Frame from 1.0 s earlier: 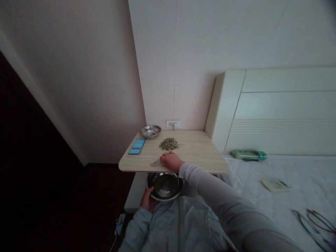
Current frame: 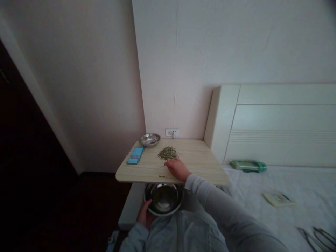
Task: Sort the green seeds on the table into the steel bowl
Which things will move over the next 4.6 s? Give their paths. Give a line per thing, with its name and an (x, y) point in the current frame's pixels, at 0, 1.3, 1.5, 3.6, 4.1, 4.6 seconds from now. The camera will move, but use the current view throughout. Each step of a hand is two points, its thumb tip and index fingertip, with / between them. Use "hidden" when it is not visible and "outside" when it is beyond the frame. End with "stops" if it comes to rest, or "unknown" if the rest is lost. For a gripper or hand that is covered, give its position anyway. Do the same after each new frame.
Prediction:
clear plastic protractor: (164, 166) (165, 171) (165, 172) (165, 173) (165, 172) (178, 165)
right hand: (168, 167)/(165, 166) (172, 171)/(167, 167) (171, 171)/(167, 167) (172, 172)/(168, 168) (171, 171)/(168, 167) (184, 167)/(182, 163)

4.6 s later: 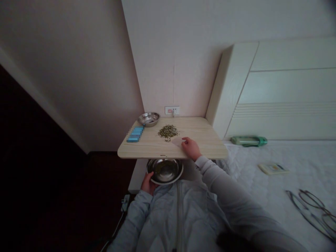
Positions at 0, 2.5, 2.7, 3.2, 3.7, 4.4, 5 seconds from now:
clear plastic protractor: (178, 142) (193, 149) (193, 149) (193, 149) (193, 149) (191, 152) (164, 149)

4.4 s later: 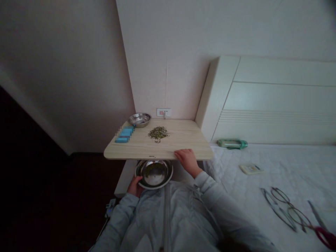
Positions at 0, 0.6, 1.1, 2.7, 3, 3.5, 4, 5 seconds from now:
large steel bowl: (154, 173) (154, 173) (154, 173) (150, 177) (148, 174) (151, 181) (151, 183) (153, 180)
clear plastic protractor: (180, 153) (154, 151) (153, 152) (173, 137) stops
left hand: (143, 177)/(142, 173) (143, 177)/(143, 174) (143, 177)/(143, 173) (136, 174)/(136, 173) (133, 170)/(135, 170) (134, 172)/(134, 171) (138, 180)/(142, 177) (140, 184)/(143, 175)
right hand: (175, 154)/(174, 154) (156, 148)/(157, 150) (156, 151)/(158, 153) (177, 140)/(177, 139) (177, 139)/(178, 138) stops

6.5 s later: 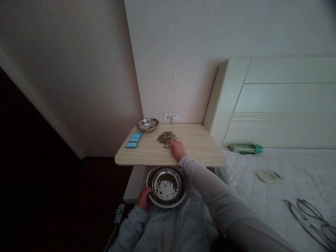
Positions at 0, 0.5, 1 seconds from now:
left hand: (154, 189)/(155, 179) (154, 188)/(155, 179) (154, 188)/(153, 186)

